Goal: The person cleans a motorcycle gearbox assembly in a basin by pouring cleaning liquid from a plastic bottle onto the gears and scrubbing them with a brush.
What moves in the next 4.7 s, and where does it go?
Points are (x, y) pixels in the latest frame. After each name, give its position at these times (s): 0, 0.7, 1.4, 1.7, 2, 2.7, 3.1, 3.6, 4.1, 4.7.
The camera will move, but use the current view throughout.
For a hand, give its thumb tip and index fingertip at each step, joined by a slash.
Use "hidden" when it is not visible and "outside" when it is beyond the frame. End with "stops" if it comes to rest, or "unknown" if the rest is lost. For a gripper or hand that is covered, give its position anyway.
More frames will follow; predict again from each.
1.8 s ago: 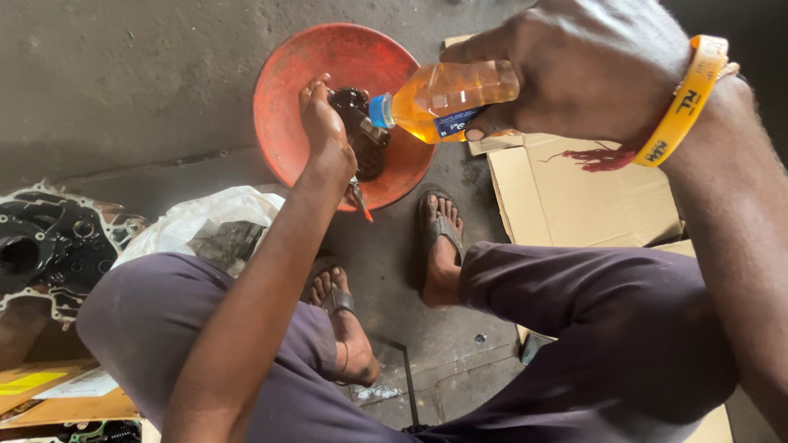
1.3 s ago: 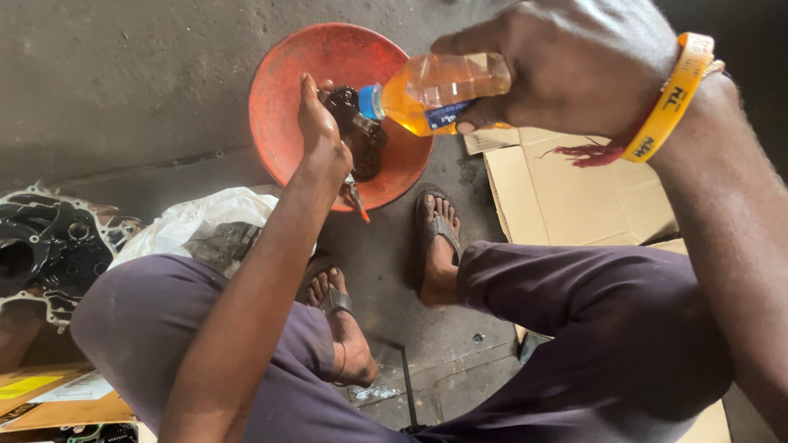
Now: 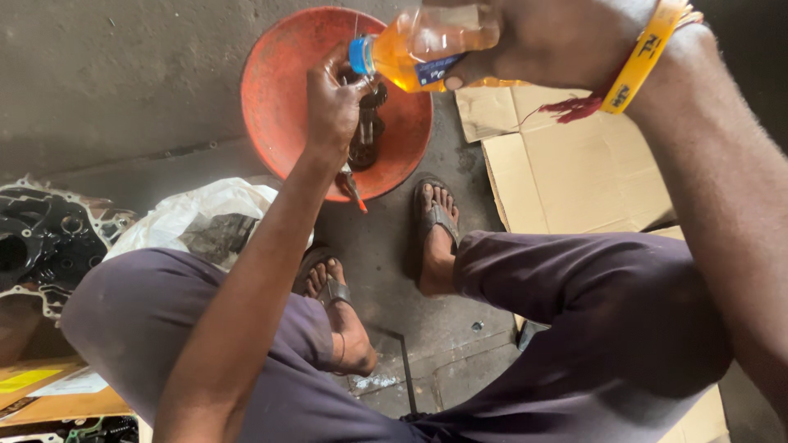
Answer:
plastic bottle of amber liquid with blue cap: (425, 49) (417, 35) (414, 32) (497, 77) (481, 165) (468, 144) stops
metal gear shaft: (355, 81) (358, 78) (341, 77) (330, 89) (321, 107) (319, 115) (313, 104) (310, 93) (302, 94) (318, 70)
brush with dark red-tipped handle: (351, 186) (351, 186) (351, 186) (351, 186) (351, 186) (351, 186) (338, 164) (402, 41) (402, 90) (420, 99)
left hand: (378, 74)/(378, 50) (381, 89)/(383, 79) (363, 92)/(365, 76) (353, 96)/(353, 84) (344, 111)/(338, 93) (335, 111)/(328, 99) (325, 95)/(322, 84) (254, 39)/(278, 16) (216, 27)/outside outside
right hand: (455, 82)/(463, 29) (444, 74)/(452, 30) (446, 55)/(441, 24) (497, 117)/(511, 74) (472, 184)/(494, 161) (370, 201)/(344, 177) (340, 165)/(332, 147) (383, 58)/(367, 60) (358, 99)/(347, 83) (377, 93)/(365, 81)

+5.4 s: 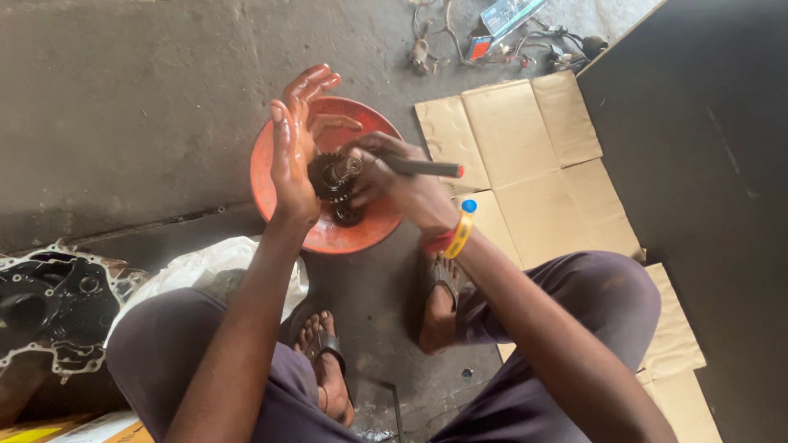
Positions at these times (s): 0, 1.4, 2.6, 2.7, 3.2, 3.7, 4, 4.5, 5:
metal gear shaft: (332, 175) (337, 170) (344, 169) (334, 149) (345, 161) (356, 153) (356, 162) (351, 184) (344, 191)
brush with dark red-tipped handle: (400, 165) (435, 136) (413, 136) (411, 163) (402, 165) (397, 161) (409, 146) (408, 155) (390, 183)
left hand: (270, 110)/(324, 77) (305, 137)/(329, 138) (312, 137)/(348, 164) (305, 129)/(325, 154) (348, 142)/(342, 135) (354, 158)/(344, 133) (339, 149)/(347, 148) (342, 157)/(362, 173) (337, 155)/(354, 176)
right hand: (360, 159)/(349, 152) (395, 131)/(383, 107) (381, 159)/(367, 139) (376, 161)/(364, 138) (398, 156)/(389, 138) (369, 159)/(371, 137) (384, 138)/(378, 119) (387, 160)/(377, 152) (366, 184)/(355, 166)

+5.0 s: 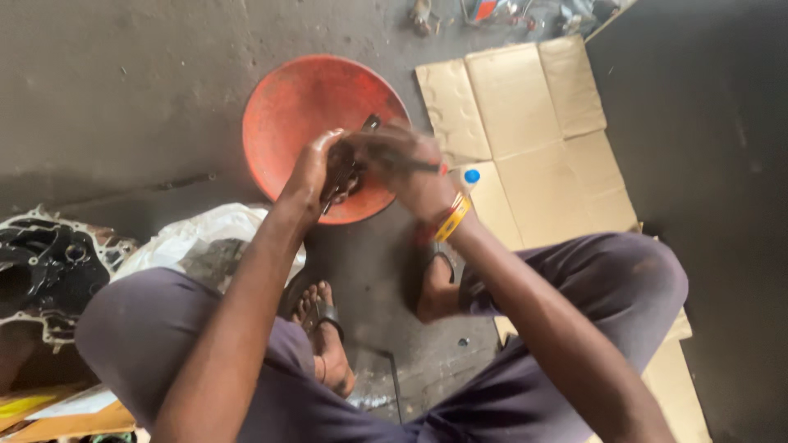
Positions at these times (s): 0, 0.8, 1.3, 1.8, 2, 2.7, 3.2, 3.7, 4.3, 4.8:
metal gear shaft: (343, 165) (340, 174) (344, 174) (341, 175) (344, 174) (346, 184) (349, 180) (356, 175) stops
brush with dark red-tipped handle: (396, 158) (396, 157) (420, 138) (394, 166) (410, 160) (389, 173) (409, 169) (400, 172) (434, 154) (397, 177)
left hand: (337, 127)/(355, 149) (331, 142)/(348, 153) (350, 148)/(356, 150) (337, 148)/(358, 143) (339, 142)/(354, 145) (346, 151)/(363, 154) (348, 140)/(359, 145) (354, 148)/(365, 144) (355, 133)/(359, 133) (349, 143)/(363, 136)
right hand: (369, 158)/(356, 138) (372, 159)/(351, 141) (394, 132)/(383, 124) (370, 169)/(357, 155) (389, 162)/(376, 144) (363, 170)/(353, 145) (375, 155)/(370, 130) (372, 159)/(370, 137) (392, 134)/(389, 114) (368, 165)/(360, 148)

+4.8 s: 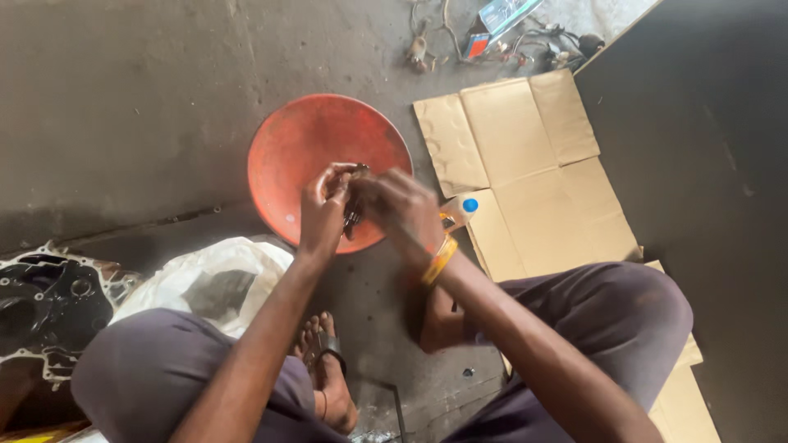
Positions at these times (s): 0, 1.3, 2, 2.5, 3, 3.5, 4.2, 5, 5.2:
metal gear shaft: (352, 202) (357, 191) (356, 196) (348, 200) (336, 203) (342, 206) (361, 208) (320, 231) (326, 230)
brush with dark red-tipped handle: (394, 209) (435, 178) (428, 194) (423, 204) (410, 202) (422, 202) (407, 213) (401, 204) (402, 198)
left hand: (346, 175)/(360, 168) (353, 170)/(360, 154) (361, 171)/(364, 158) (347, 168)/(348, 166) (330, 155)/(333, 155) (339, 170)/(342, 168) (358, 195)/(369, 172) (353, 213)/(345, 168) (355, 211)/(352, 169)
right hand: (365, 198)/(357, 182) (397, 156)/(395, 137) (392, 180)/(385, 153) (380, 178)/(381, 156) (375, 186)/(373, 160) (380, 179)/(382, 149) (373, 192)/(375, 177) (376, 213)/(362, 209) (391, 200)/(377, 197)

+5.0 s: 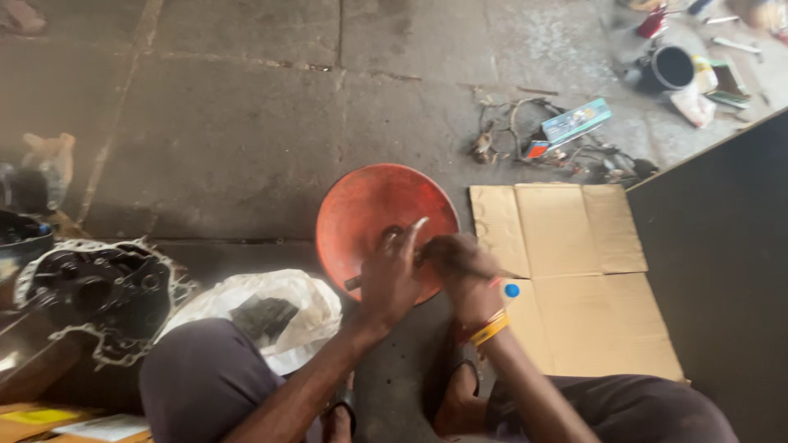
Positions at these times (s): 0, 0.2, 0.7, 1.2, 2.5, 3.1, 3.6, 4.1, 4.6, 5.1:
metal gear shaft: (384, 269) (390, 270) (411, 258) (411, 265) (407, 244) (426, 225) (410, 231) (417, 252) stops
brush with dark red-tipped handle: (463, 262) (464, 257) (462, 276) (458, 265) (473, 265) (471, 279) (498, 252) (462, 267) (510, 229) (497, 242)
left hand: (416, 261)/(420, 221) (418, 260)/(425, 223) (414, 229)/(426, 223) (414, 246)/(430, 233) (404, 212)/(413, 201) (408, 203)/(431, 187) (394, 197)/(416, 197) (424, 212)/(442, 212) (415, 216)/(435, 220) (417, 223)/(424, 222)
right hand: (438, 265)/(428, 259) (453, 257)/(442, 252) (435, 256)/(435, 235) (432, 261)/(434, 235) (437, 251)/(423, 248) (437, 247)/(435, 236) (458, 240)/(459, 221) (430, 244)/(432, 222) (474, 216)/(477, 196) (455, 226)/(463, 205)

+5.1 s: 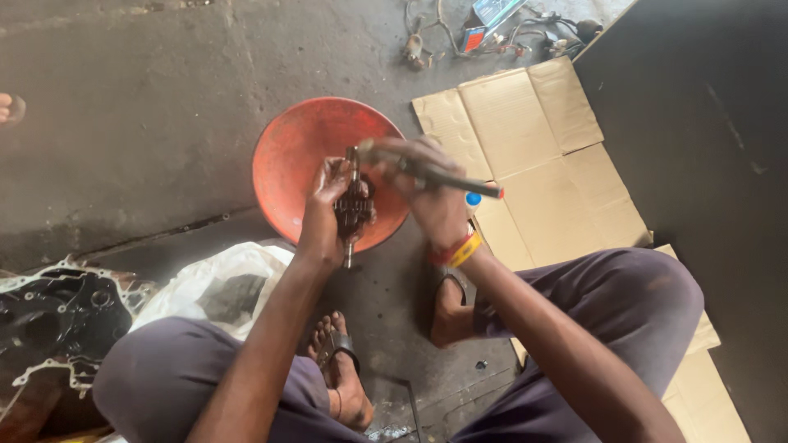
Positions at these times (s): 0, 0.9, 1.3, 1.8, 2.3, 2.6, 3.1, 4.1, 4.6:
metal gear shaft: (352, 207) (329, 194) (327, 194) (315, 182) (311, 178) (313, 180) (315, 183) (318, 172) (302, 173)
brush with dark red-tipped handle: (430, 174) (435, 180) (389, 222) (393, 200) (401, 204) (399, 208) (392, 238) (396, 192) (384, 232)
left hand: (343, 172)/(351, 170) (303, 147)/(333, 167) (305, 150)/(324, 165) (278, 143)/(309, 149) (291, 141)/(293, 137) (283, 143)/(300, 138) (285, 134)/(317, 120) (287, 141)/(294, 137) (286, 141)/(310, 133)
right hand: (380, 167)/(382, 141) (394, 169)/(394, 151) (342, 219)/(339, 203) (354, 203)/(351, 185) (366, 197)/(351, 193) (354, 206)/(349, 188) (346, 238)/(338, 218) (354, 196)/(344, 178) (339, 238)/(332, 219)

